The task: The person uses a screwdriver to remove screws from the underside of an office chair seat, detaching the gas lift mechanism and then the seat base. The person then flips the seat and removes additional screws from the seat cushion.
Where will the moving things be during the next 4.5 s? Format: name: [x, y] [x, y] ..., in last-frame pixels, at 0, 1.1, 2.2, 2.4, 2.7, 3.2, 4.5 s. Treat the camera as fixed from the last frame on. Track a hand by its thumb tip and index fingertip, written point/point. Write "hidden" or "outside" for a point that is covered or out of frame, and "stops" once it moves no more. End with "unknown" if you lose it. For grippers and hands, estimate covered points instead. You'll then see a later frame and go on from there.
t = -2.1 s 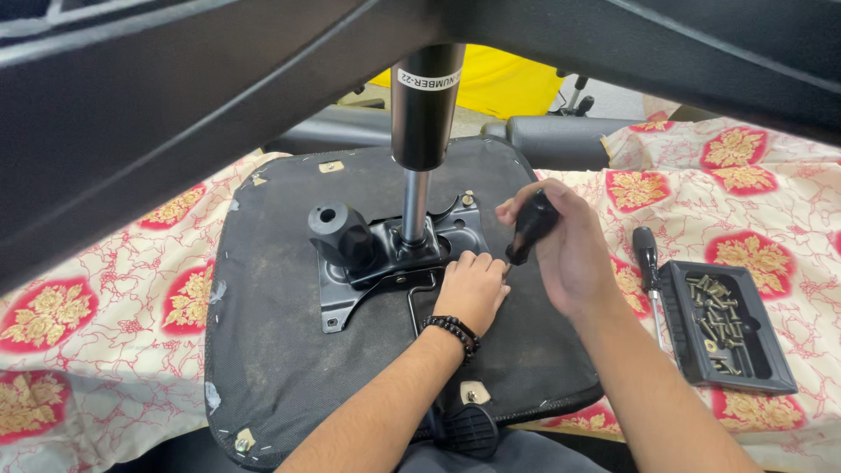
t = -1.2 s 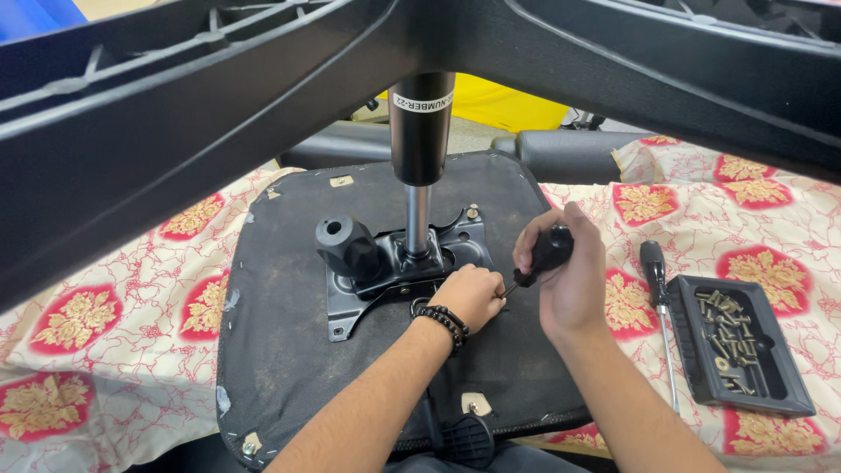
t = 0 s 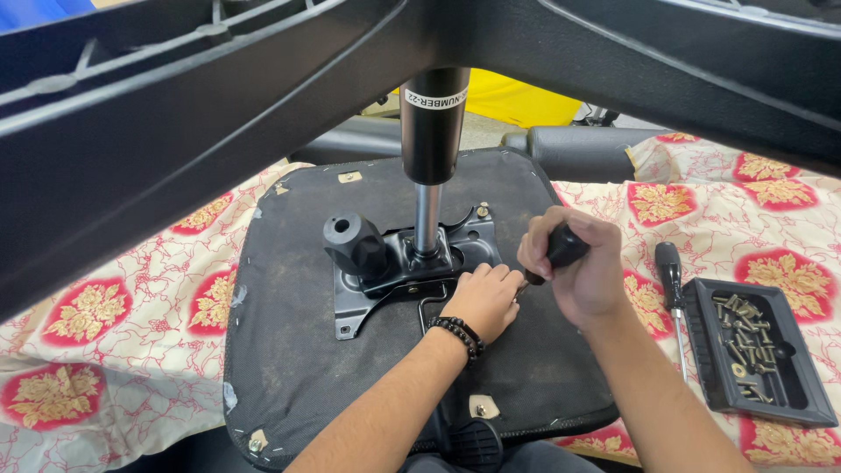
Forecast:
right hand: [576, 210]/[547, 256] [598, 209]/[552, 225] [545, 195]/[532, 210] [594, 190]/[550, 213] [581, 183]/[540, 231] [595, 211]/[547, 240] [609, 199]/[562, 233]

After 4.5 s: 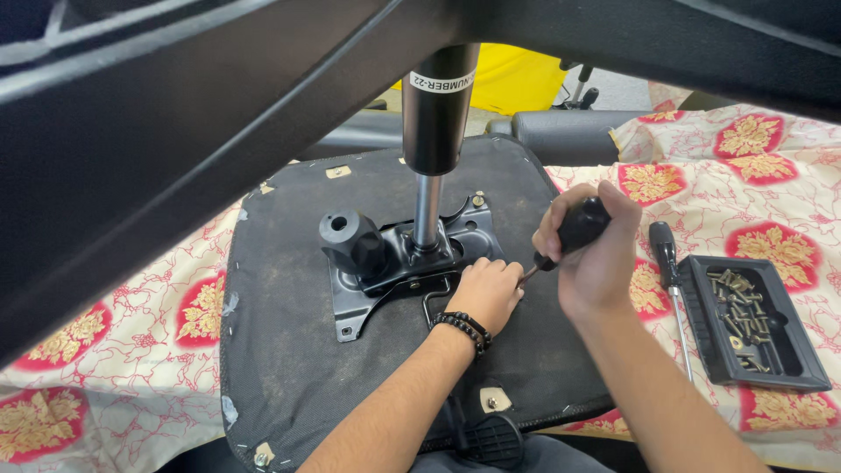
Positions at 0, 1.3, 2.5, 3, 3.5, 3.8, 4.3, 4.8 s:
short black-handled screwdriver: [547, 259] [544, 265] [530, 258] [537, 261] [528, 276] [530, 254] [535, 265] [545, 253]
right hand: [615, 181]/[569, 218] [615, 219]/[564, 236] [603, 178]/[543, 201] [585, 163]/[543, 224] [545, 244]/[523, 254] [557, 183]/[532, 200] [539, 213]/[522, 270] [600, 199]/[576, 202]

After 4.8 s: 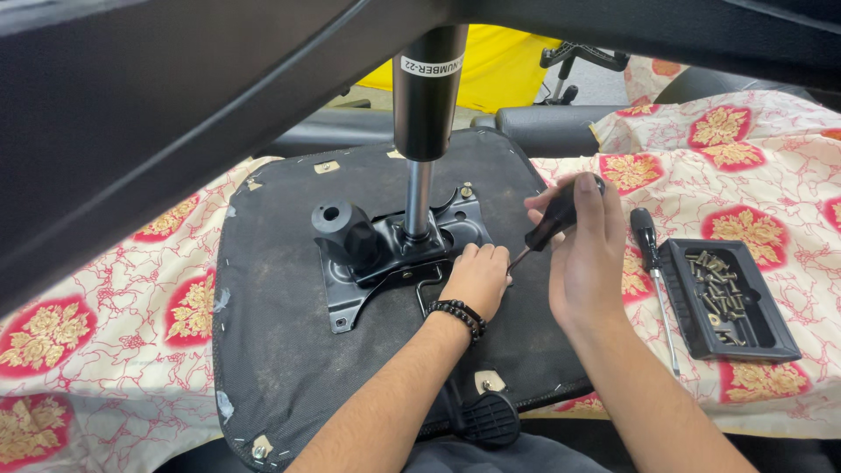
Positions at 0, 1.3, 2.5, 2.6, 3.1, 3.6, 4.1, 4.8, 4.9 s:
short black-handled screwdriver: [537, 238] [525, 243] [534, 244] [534, 242] [528, 245] [524, 243] [525, 244] [527, 243] [522, 252]
left hand: [509, 280]/[502, 265] [511, 277]/[508, 267] [527, 265]/[520, 264] [528, 265]/[519, 265] [524, 273]/[506, 277] [517, 265]/[505, 265] stops
right hand: [589, 183]/[566, 187] [574, 175]/[539, 199] [579, 144]/[540, 216] [613, 159]/[542, 197] [543, 165]/[529, 237] [567, 180]/[544, 197] [571, 163]/[525, 188] [566, 187]/[541, 190] [557, 194]/[525, 213]

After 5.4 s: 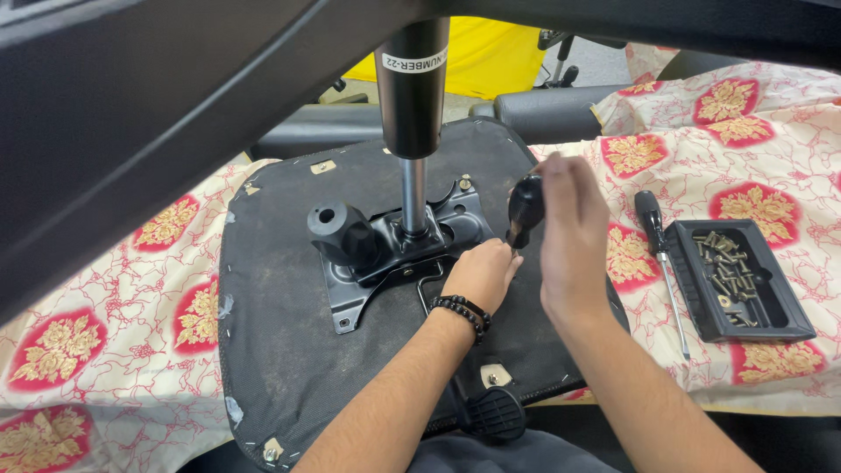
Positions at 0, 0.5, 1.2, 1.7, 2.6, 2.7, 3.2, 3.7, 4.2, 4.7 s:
short black-handled screwdriver: [518, 235] [533, 226] [531, 229] [525, 222] [523, 223] [526, 225] [530, 231] [637, 199] [669, 242] [631, 256]
left hand: [520, 258]/[505, 266] [522, 259]/[508, 261] [521, 258]/[508, 262] [518, 253]/[505, 257] [519, 250]/[512, 247] [525, 254]/[516, 253] [516, 268]/[518, 265] [517, 271]/[505, 262] [508, 260]/[503, 257] [532, 273]/[530, 266]
right hand: [561, 154]/[535, 190] [568, 119]/[536, 184] [558, 155]/[543, 194] [566, 149]/[537, 169] [563, 148]/[535, 177] [561, 150]/[534, 189] [559, 166]/[529, 194] [782, 129]/[705, 141] [722, 194]/[717, 200] [613, 233]/[631, 197]

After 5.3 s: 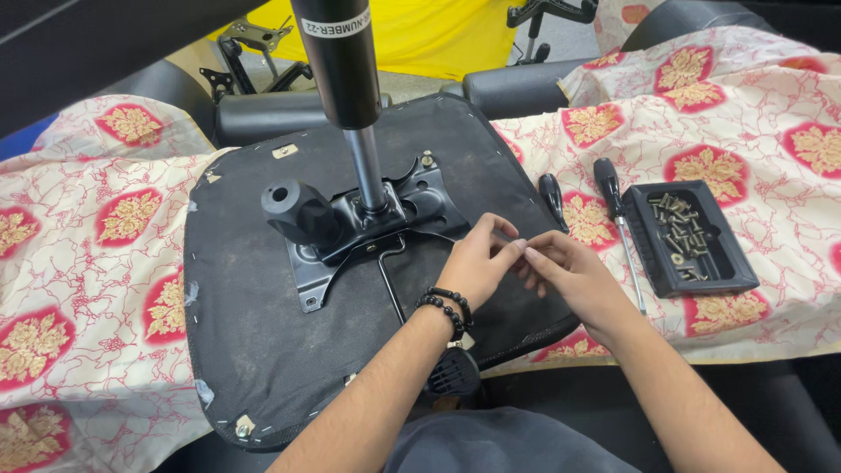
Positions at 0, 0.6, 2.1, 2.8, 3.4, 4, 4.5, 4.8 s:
black office chair seat with gas lift and base: [374, 256] [374, 256] [374, 256] [374, 256] [405, 243] [397, 241] [402, 240] [393, 240]
brass screw: [522, 250] [526, 268] [685, 231] hidden hidden hidden hidden hidden
left hand: [521, 241]/[512, 235] [482, 248]/[479, 234] [513, 251]/[517, 256] [415, 235]/[433, 231] [364, 318]/[328, 286] [257, 329]/[204, 307] [245, 333]/[218, 343] [221, 320]/[210, 331]
right hand: [530, 253]/[520, 255] [537, 265]/[527, 260] [692, 228]/[694, 229] [506, 215]/[501, 213] [533, 201]/[535, 196] [553, 217]/[585, 209] [546, 233]/[587, 234] [539, 256]/[582, 252]

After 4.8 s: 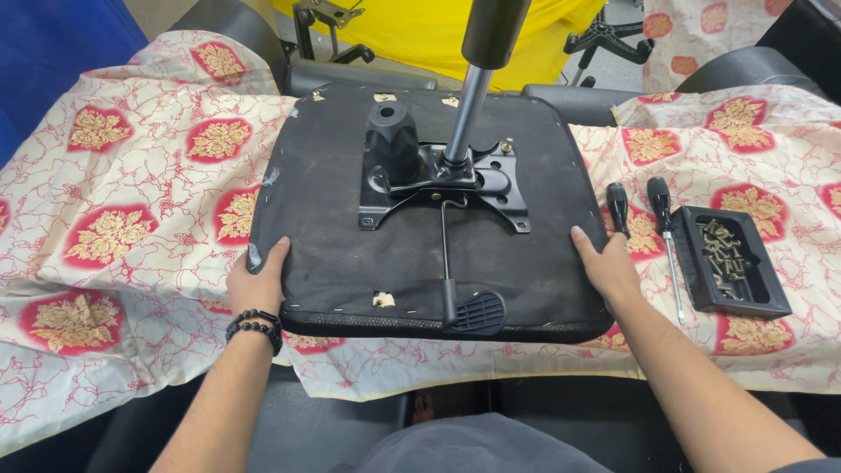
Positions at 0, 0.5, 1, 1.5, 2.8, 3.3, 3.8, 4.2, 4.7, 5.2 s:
short black-handled screwdriver: [620, 223] [620, 223] [630, 218] [611, 120] [566, 76] [563, 69] [559, 58] [557, 55] [594, 66] [608, 193]
left hand: [287, 240]/[265, 255] [304, 227]/[270, 206] [454, 203]/[455, 198] [508, 160]/[507, 146] [515, 140]/[514, 136] [521, 139]/[520, 137] [522, 134]/[521, 135] [524, 136]/[519, 136] [519, 152]/[518, 137] [511, 143]/[514, 138]
right hand: [576, 232]/[611, 239] [605, 231]/[617, 244] [614, 231]/[619, 229] [604, 107]/[595, 117] [553, 77]/[551, 85] [552, 73]/[548, 81] [541, 70]/[540, 71] [555, 40]/[553, 42] [628, 22]/[605, 42] [604, 186]/[616, 186]

